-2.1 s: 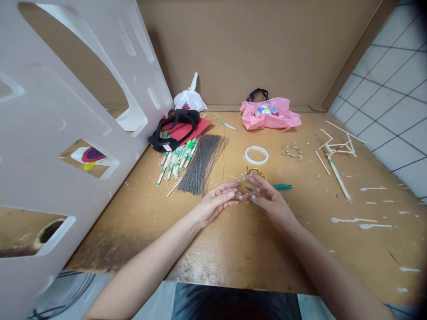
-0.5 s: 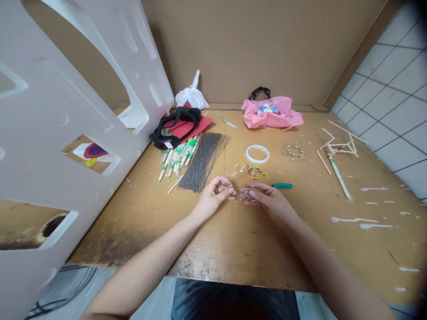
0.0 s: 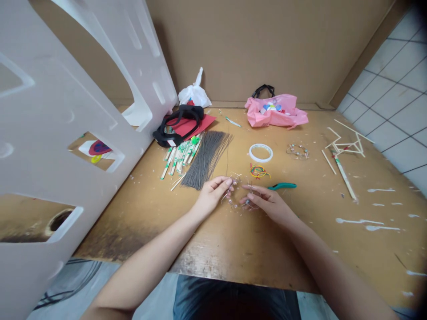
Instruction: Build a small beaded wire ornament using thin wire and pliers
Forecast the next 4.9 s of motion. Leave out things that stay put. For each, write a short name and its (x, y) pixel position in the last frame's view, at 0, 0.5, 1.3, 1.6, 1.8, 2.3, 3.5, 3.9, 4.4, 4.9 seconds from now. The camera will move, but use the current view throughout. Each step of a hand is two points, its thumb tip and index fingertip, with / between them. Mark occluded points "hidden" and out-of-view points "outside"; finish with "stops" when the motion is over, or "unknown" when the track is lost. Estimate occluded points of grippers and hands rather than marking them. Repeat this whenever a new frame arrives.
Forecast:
beaded thin wire ornament: (239, 196) (240, 192) (238, 189) (240, 187) (242, 188) (247, 186) (247, 194) (249, 194) (249, 196) (248, 197)
left hand: (233, 181)/(235, 183) (233, 182)/(235, 182) (229, 178)/(232, 178) (230, 179)/(230, 179) (230, 180)/(230, 179) (233, 187)/(236, 182) (238, 188)/(240, 188) (237, 187)/(238, 188) (241, 193)/(242, 193) (242, 194)/(241, 194)
right hand: (248, 196)/(240, 187) (253, 192)/(245, 183) (255, 186)/(250, 182) (256, 185)/(258, 186) (258, 184)/(259, 185) (267, 178)/(266, 180) (256, 186)/(251, 191) (257, 186)/(254, 189) (255, 188)/(259, 197) (253, 189)/(252, 195)

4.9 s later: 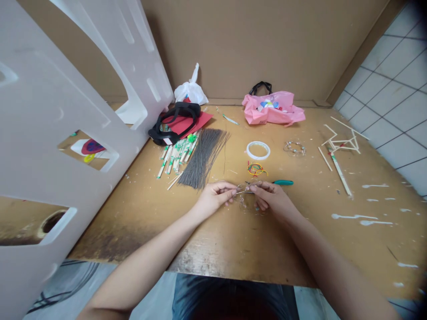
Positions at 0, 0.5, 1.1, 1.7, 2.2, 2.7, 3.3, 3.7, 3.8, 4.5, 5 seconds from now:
beaded thin wire ornament: (246, 195) (244, 195) (244, 197) (246, 199) (245, 199) (247, 203) stops
right hand: (251, 186)/(250, 192) (252, 185)/(253, 192) (249, 188)/(249, 193) (250, 186)/(249, 193) (251, 185)/(250, 195) (246, 194)/(247, 195) (246, 194)/(245, 194) (247, 191)/(247, 193) stops

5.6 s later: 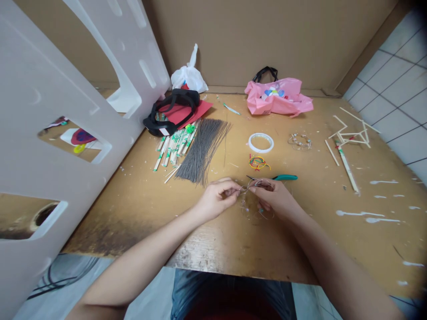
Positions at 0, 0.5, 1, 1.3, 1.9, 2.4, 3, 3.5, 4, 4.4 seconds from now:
left hand: (239, 193)/(243, 194) (237, 196)/(243, 199) (238, 194)/(243, 197) (240, 192)/(242, 193) (242, 191)/(241, 189) (241, 189)/(241, 187) (238, 187)/(240, 185) (238, 187)/(240, 184) (238, 187)/(237, 185) (242, 189)/(239, 189)
right hand: (249, 187)/(249, 190) (248, 191)/(248, 193) (247, 190)/(247, 192) (248, 187)/(248, 191) (250, 184)/(251, 188) (249, 183)/(252, 188) (253, 183)/(257, 189) (256, 182)/(259, 187) (256, 182)/(260, 187) (251, 184)/(252, 187)

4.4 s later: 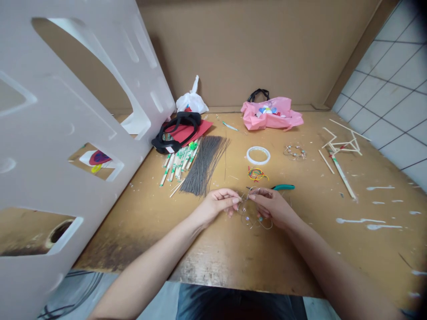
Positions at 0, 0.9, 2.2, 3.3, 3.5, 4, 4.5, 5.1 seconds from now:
beaded thin wire ornament: (252, 211) (250, 211) (242, 214) (242, 213) (241, 214) (251, 223) (249, 219) (244, 214)
left hand: (240, 199)/(238, 200) (246, 204)/(239, 205) (240, 208)/(237, 211) (239, 209)/(235, 211) (237, 211)/(235, 214) (241, 213)/(240, 215) (239, 210)/(237, 212) (238, 207)/(235, 209)
right hand: (249, 194)/(250, 198) (247, 199)/(248, 202) (244, 206)/(244, 207) (243, 209)/(244, 210) (242, 211)/(243, 213) (243, 210)/(248, 212) (243, 207)/(245, 208) (243, 204)/(244, 204)

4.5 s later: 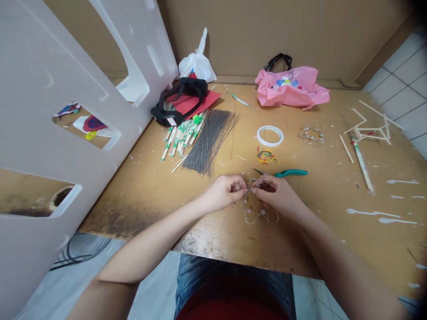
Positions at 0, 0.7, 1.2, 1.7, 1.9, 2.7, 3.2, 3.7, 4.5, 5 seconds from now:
beaded thin wire ornament: (257, 203) (251, 196) (253, 194) (252, 195) (252, 195) (257, 194) (255, 192) (256, 194) (255, 195) (257, 199)
left hand: (247, 192)/(244, 194) (245, 188)/(242, 191) (249, 182)/(243, 186) (249, 185)/(244, 187) (247, 188)/(243, 190) (248, 183)/(245, 185) (248, 175)/(243, 179) (251, 181)/(246, 182) (245, 184)/(243, 186) (247, 182)/(244, 184)
right hand: (251, 189)/(252, 191) (251, 186)/(252, 186) (253, 182)/(256, 183) (252, 185)/(254, 185) (251, 185)/(253, 185) (255, 179)/(259, 180) (258, 177)/(260, 180) (255, 179)/(259, 181) (253, 182)/(257, 183) (261, 186)/(258, 182)

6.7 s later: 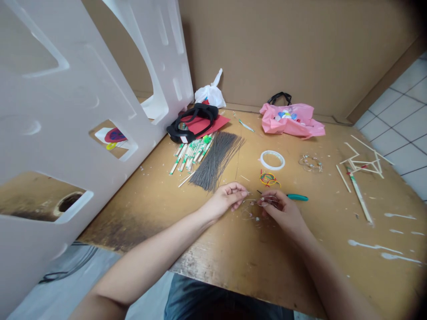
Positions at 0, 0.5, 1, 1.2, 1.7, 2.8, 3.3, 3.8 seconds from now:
beaded thin wire ornament: (255, 208) (260, 213) (263, 217) (262, 218) (255, 217) (253, 218) (252, 219) (254, 222)
teal-handled pliers: (290, 196) (281, 206) (301, 205) (309, 228) (296, 234) (292, 233) (289, 235) (293, 235)
left hand: (251, 193)/(246, 195) (252, 194)/(247, 196) (254, 201)/(249, 201) (252, 202)/(249, 202) (251, 203)/(250, 203) (250, 203)/(249, 205) (250, 203)/(251, 204) (252, 206)/(253, 208)
right hand: (261, 203)/(262, 198) (285, 217)/(283, 194) (308, 220)/(301, 209) (323, 244)/(300, 233) (311, 249)/(284, 239) (304, 251)/(285, 243) (299, 251)/(285, 248) (305, 253)/(299, 253)

